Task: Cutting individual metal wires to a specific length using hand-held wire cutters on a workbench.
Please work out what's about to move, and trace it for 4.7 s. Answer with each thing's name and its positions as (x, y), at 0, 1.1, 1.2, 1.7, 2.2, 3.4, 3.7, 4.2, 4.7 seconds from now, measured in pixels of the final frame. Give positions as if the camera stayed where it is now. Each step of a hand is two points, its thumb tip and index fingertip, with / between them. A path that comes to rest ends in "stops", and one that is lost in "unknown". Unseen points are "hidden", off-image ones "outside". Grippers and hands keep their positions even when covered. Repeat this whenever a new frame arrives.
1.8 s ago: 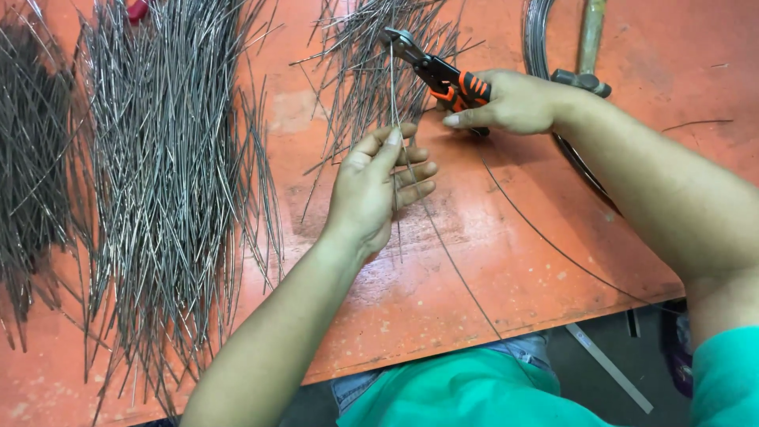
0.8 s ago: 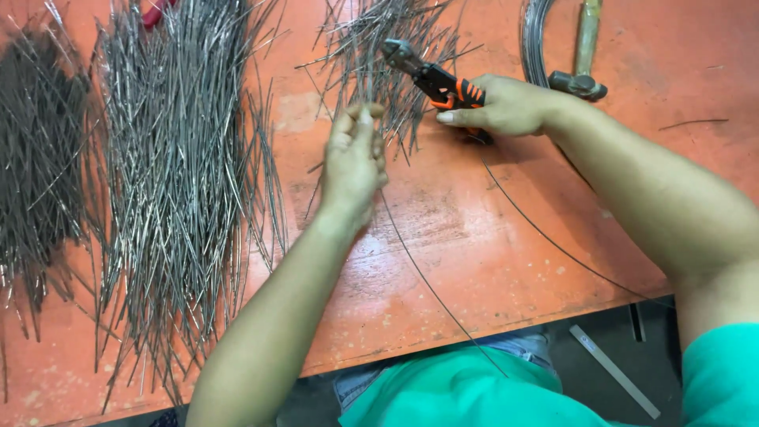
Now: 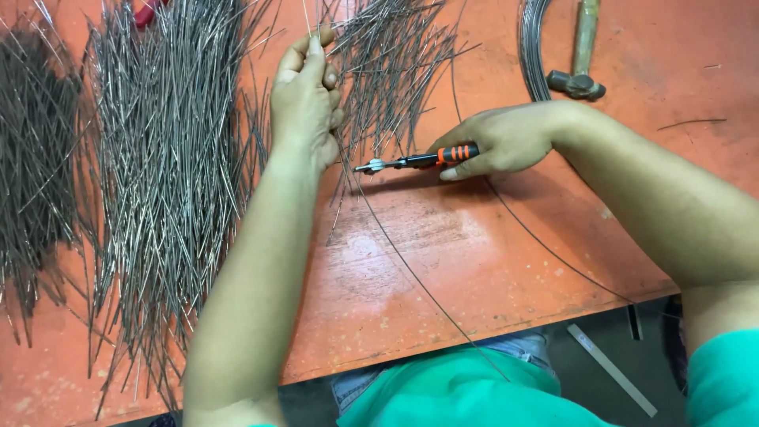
orange and black wire cutters: (425, 160) (436, 96) (438, 79) (438, 81) (442, 82) (425, 162) (423, 163) (443, 70) (441, 73)
long wire strand: (407, 266) (439, 249) (440, 249) (430, 266) (416, 275) (411, 264) (410, 266) (440, 253) (431, 263)
short straight wire piece: (317, 59) (333, 92) (357, 111) (383, 139) (375, 135) (326, 52) (329, 50) (361, 110) (381, 133)
left hand: (318, 43)/(333, 31) (335, 85)/(343, 74) (361, 105)/(369, 95) (386, 131)/(398, 123) (379, 126)/(392, 121) (327, 31)/(342, 25) (331, 32)/(346, 24) (366, 105)/(375, 95) (386, 118)/(397, 112)
right hand: (446, 179)/(439, 177) (449, 125)/(452, 119) (448, 109)/(478, 109) (444, 117)/(452, 107) (442, 120)/(470, 124) (447, 183)/(450, 179) (440, 185)/(441, 176) (451, 101)/(477, 107) (448, 107)/(466, 107)

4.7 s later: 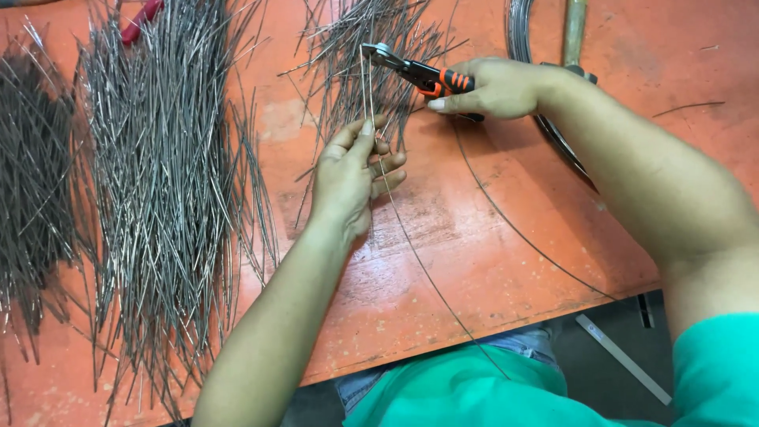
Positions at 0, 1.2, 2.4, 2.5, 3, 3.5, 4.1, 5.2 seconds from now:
orange and black wire cutters: (425, 76) (425, 77) (411, 169) (411, 169) (428, 74) (424, 76) (424, 82) (416, 165)
long wire strand: (423, 267) (404, 275) (401, 271) (402, 270) (423, 259) (413, 272) (394, 284) (391, 277)
short straight wire piece: (366, 140) (353, 125) (308, 59) (311, 57) (338, 122) (364, 142) (353, 141) (315, 58)
left hand: (370, 125)/(381, 119) (352, 112)/(365, 106) (309, 42)/(324, 37) (310, 43)/(326, 36) (346, 116)/(358, 107) (369, 130)/(381, 123) (356, 128)/(370, 122) (313, 42)/(328, 36)
right hand: (433, 110)/(453, 108) (431, 108)/(446, 118) (432, 190)/(438, 185) (431, 190)/(439, 184) (435, 103)/(475, 103) (433, 110)/(455, 113) (425, 117)/(433, 110) (435, 188)/(436, 177)

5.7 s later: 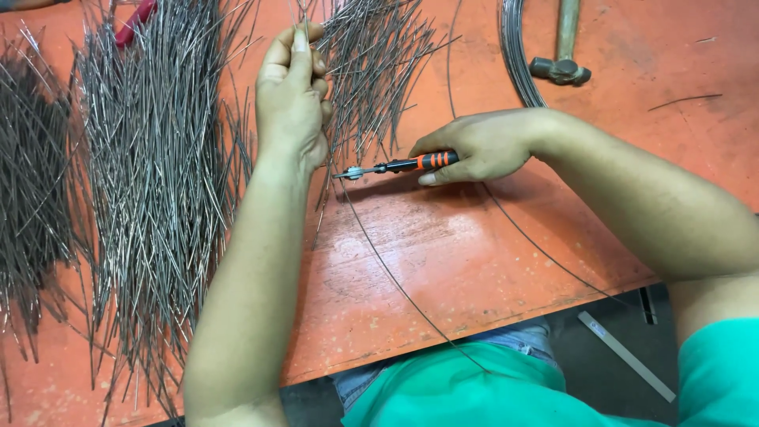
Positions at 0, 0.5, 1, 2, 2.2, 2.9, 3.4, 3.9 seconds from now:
orange and black wire cutters: (404, 165) (403, 155) (410, 74) (417, 82) (417, 90) (400, 161) (399, 164) (399, 153)
long wire strand: (389, 270) (395, 263) (414, 269) (388, 284) (384, 281) (387, 269) (394, 266) (401, 261)
short straight wire piece: (304, 53) (303, 64) (355, 149) (345, 146) (326, 127) (287, 66) (293, 59) (295, 62)
left hand: (302, 32)/(319, 29) (292, 49)/(308, 38) (358, 136)/(373, 132) (347, 132)/(360, 134) (327, 113)/(342, 110) (285, 48)/(302, 43) (295, 41)/(310, 35) (294, 47)/(310, 37)
right hand: (423, 187)/(430, 180) (418, 177)/(426, 169) (420, 103)/(447, 108) (418, 119)/(447, 117) (423, 119)/(453, 121) (418, 180)/(426, 175) (418, 185)/(421, 175) (414, 175)/(435, 167)

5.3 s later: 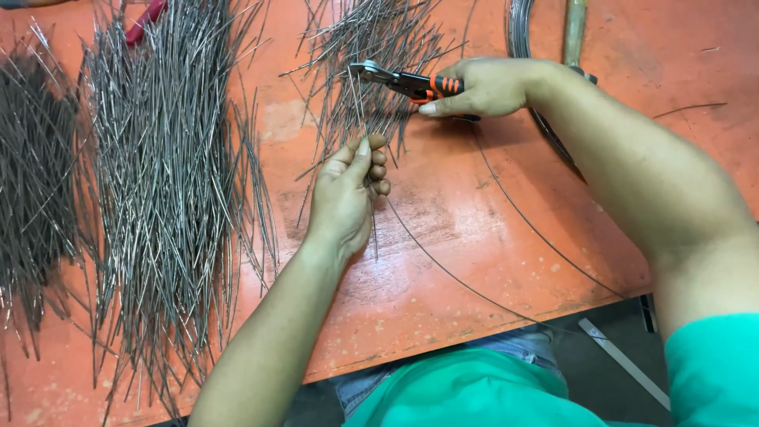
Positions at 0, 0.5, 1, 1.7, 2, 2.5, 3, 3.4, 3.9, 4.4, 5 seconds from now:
orange and black wire cutters: (414, 85) (408, 87) (432, 95) (439, 146) (436, 144) (432, 144) (428, 151) (422, 158) (412, 160) (403, 166) (407, 165)
long wire strand: (441, 267) (436, 269) (421, 259) (462, 246) (461, 245) (461, 245) (460, 248) (452, 253) (446, 257) (441, 258) (573, 244)
short straight wire piece: (364, 157) (358, 154) (321, 126) (297, 71) (300, 67) (305, 68) (298, 64) (281, 53) (286, 59) (291, 67) (304, 82)
left hand: (369, 144)/(383, 139) (360, 142)/(372, 138) (320, 112)/(331, 112) (296, 60)/(307, 52) (299, 57)/(312, 44) (303, 56)/(316, 47) (293, 53)/(306, 45) (279, 40)/(292, 30) (284, 43)/(298, 36) (291, 53)/(302, 45) (307, 79)/(320, 72)
right hand: (424, 115)/(445, 115) (418, 123)/(446, 113) (437, 127)/(452, 123) (446, 170)/(447, 159) (446, 168)/(453, 162) (444, 170)/(455, 160) (440, 179)/(440, 161) (435, 182)/(442, 168) (420, 186)/(435, 171) (415, 186)/(426, 173) (419, 171)/(421, 152)

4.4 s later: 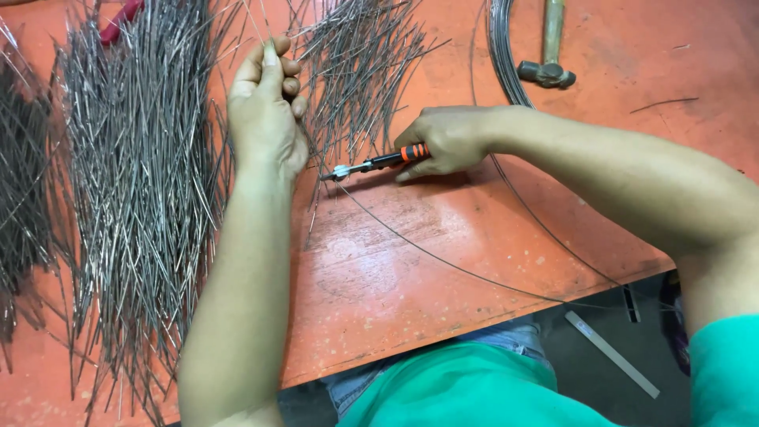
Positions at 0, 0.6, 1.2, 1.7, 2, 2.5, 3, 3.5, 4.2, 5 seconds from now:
orange and black wire cutters: (387, 160) (390, 159) (401, 170) (432, 169) (437, 145) stops
long wire strand: (429, 254) (557, 236) (557, 236) (488, 92) (489, 61) (511, 250) (452, 298) (430, 279) (479, 246) (470, 242)
short straight wire piece: (273, 64) (287, 80) (298, 86) (361, 108) (373, 115) (375, 113) (393, 131) (382, 130) (373, 122) (393, 152)
left hand: (272, 50)/(283, 43) (290, 77)/(303, 70) (301, 86)/(305, 76) (363, 106)/(374, 96) (373, 114)/(383, 104) (376, 112)/(388, 106) (411, 127)/(408, 125) (391, 117)/(396, 117) (382, 104)/(388, 111) (431, 163)/(421, 167)
right hand: (401, 182)/(412, 170) (405, 168)/(407, 148) (400, 193)/(399, 140) (401, 158)/(407, 124) (418, 125)/(430, 103) (421, 114)/(421, 92) (390, 271)/(390, 266) (387, 203)/(384, 199) (420, 129)/(412, 93) (421, 98)/(413, 80)

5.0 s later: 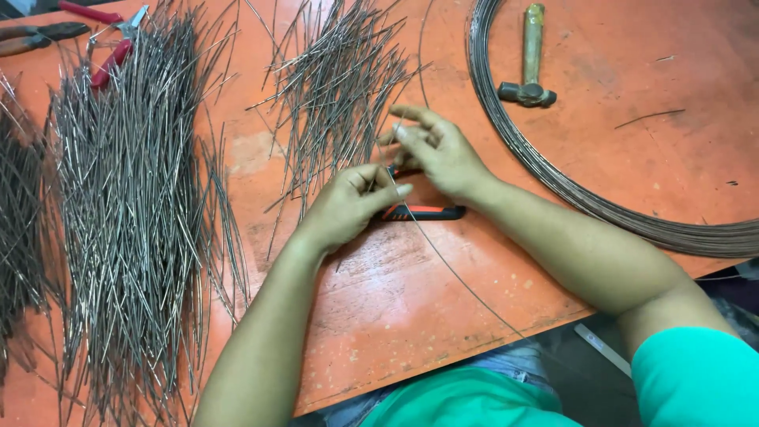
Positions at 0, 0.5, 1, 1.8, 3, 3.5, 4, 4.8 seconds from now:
long wire strand: (451, 270) (436, 294) (441, 282) (416, 287) (421, 291) (443, 288) (406, 291) (413, 297)
short straight wire piece: (370, 184) (342, 152) (367, 183) (359, 172) (380, 191) (364, 174) (345, 169) (310, 144)
left hand: (408, 194)/(399, 197) (345, 133)/(354, 132) (409, 195)/(399, 203) (385, 166)/(384, 174) (411, 192)/(401, 208) (384, 180)/(384, 167) (368, 162)/(366, 165) (331, 131)/(337, 120)
right hand: (395, 130)/(389, 111) (379, 229)/(361, 196) (394, 142)/(382, 123) (395, 187)/(387, 200) (399, 140)/(384, 135) (397, 191)/(383, 165) (398, 206)/(386, 214) (369, 244)/(347, 194)

